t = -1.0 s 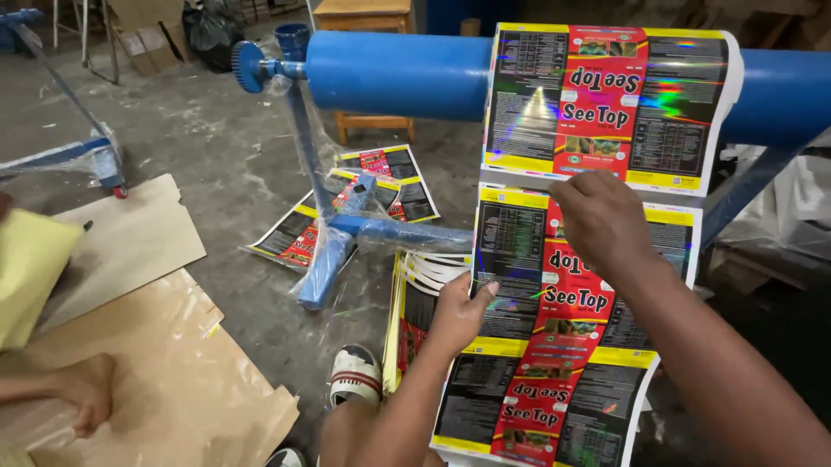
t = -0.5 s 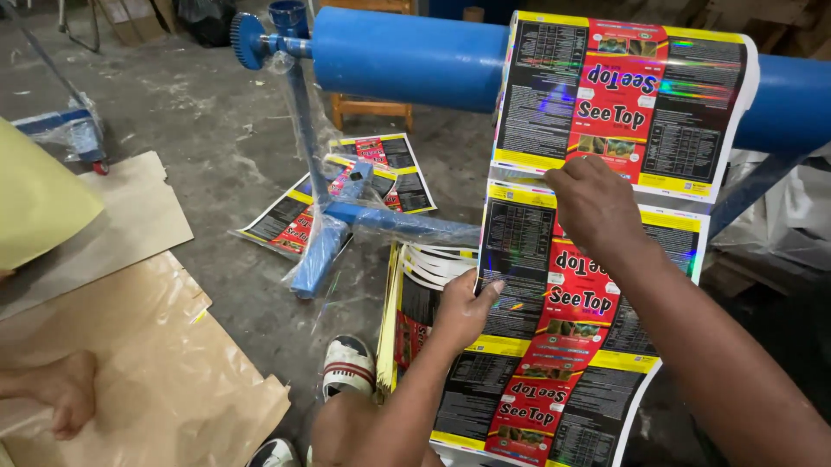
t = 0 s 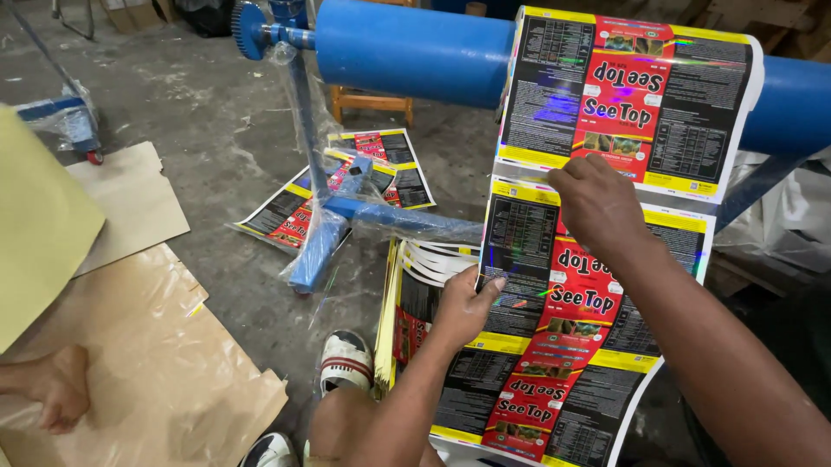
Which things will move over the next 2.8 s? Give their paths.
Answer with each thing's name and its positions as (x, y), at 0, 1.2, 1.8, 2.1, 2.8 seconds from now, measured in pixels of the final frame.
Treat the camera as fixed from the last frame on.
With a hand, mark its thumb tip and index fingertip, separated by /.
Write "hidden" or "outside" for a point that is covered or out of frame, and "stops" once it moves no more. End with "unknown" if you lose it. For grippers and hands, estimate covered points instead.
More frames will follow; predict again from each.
printed See Top label sheet: (562, 348) (560, 346) (560, 350) (562, 347) (516, 301)
left hand: (502, 281)/(500, 276) (501, 279)/(504, 274) (504, 279)/(505, 274) (504, 279)/(505, 276) (414, 293)/(416, 294)
right hand: (569, 193)/(552, 178) (644, 210)/(633, 195) (707, 218)/(694, 202) (721, 227)/(715, 205) (787, 249)/(795, 250)

